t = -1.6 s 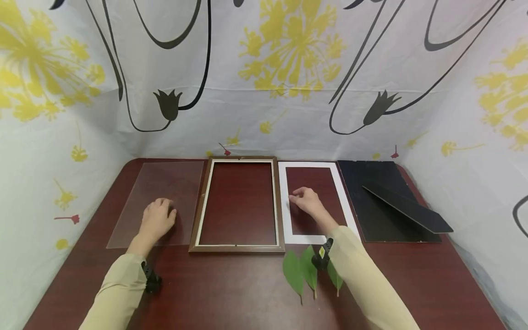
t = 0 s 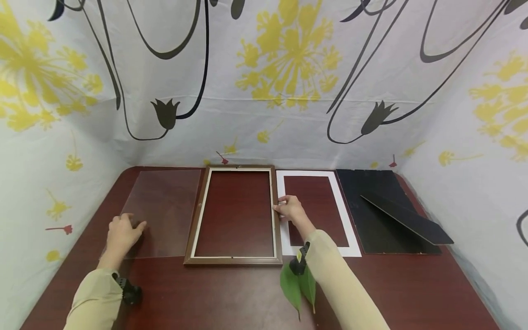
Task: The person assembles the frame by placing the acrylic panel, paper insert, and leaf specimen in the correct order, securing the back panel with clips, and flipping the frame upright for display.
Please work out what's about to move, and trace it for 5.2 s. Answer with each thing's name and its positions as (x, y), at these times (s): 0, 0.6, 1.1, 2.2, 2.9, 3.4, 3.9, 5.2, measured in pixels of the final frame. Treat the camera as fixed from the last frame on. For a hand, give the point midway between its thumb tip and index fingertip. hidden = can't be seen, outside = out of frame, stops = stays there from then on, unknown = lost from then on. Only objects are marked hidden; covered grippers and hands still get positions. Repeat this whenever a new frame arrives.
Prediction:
clear acrylic panel: (157, 211) (157, 210) (157, 211) (153, 210) (148, 205) (159, 207) (180, 208) (228, 200)
left hand: (141, 220) (130, 230) (125, 225) (126, 219) (118, 215) (131, 215) (152, 216) (200, 212)

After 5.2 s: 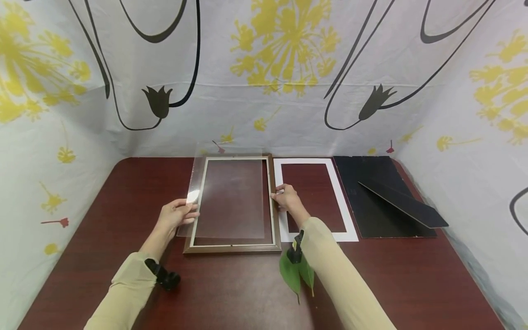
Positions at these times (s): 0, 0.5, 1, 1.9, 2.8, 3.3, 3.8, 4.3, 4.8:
clear acrylic panel: (225, 191) (231, 197) (233, 198) stops
left hand: (197, 204) (203, 205) (204, 207) (206, 209) (205, 207) (205, 204) (212, 185) (218, 186) (213, 182)

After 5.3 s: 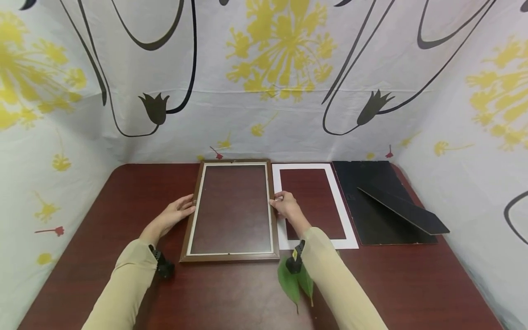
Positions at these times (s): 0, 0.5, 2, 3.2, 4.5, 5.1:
white paper mat insert: (311, 204) (311, 204) (312, 204) (317, 198) (283, 200) (273, 203)
right hand: (276, 199) (284, 200) (348, 206) (353, 190) (321, 199) (311, 203)

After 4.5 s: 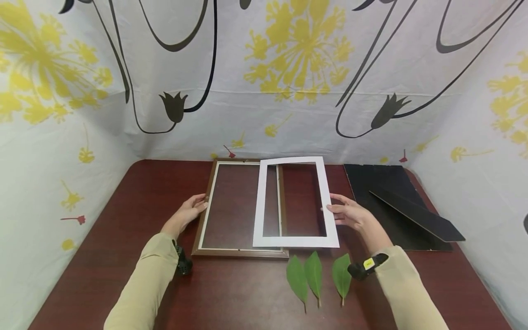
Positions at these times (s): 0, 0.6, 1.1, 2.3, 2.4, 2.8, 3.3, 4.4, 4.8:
white paper mat insert: (294, 200) (284, 203) (270, 202) (245, 203) (244, 203) (244, 204) (243, 205) (248, 203) (248, 203)
right hand: (332, 201) (322, 204) (307, 203) (283, 204) (282, 204) (282, 203) (287, 205) (301, 256) (303, 258)

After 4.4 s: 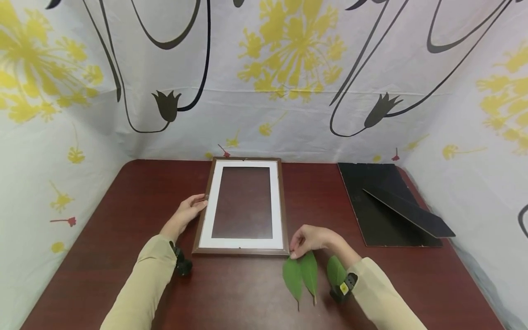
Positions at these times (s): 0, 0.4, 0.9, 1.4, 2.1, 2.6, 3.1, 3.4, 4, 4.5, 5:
green leaf: (293, 278) (292, 277) (300, 270) (293, 249) (272, 211) (258, 199) (248, 190) (244, 187) (236, 183) stops
right hand: (297, 255) (298, 256) (298, 252) (293, 230) (278, 198) (267, 187) (257, 180) (252, 177) (241, 173) (250, 173) (263, 183)

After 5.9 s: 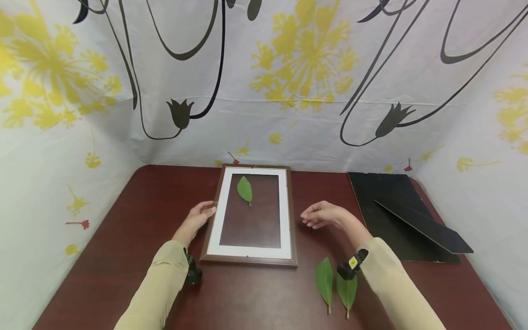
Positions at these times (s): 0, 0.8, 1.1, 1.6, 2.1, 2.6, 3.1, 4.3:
green leaf: (325, 280) (325, 280) (323, 282) (324, 281) (320, 275) (318, 258) (311, 238) (278, 197)
right hand: (307, 218) (330, 259) (330, 266) (331, 269) (333, 265) (326, 249) (318, 229) (285, 190)

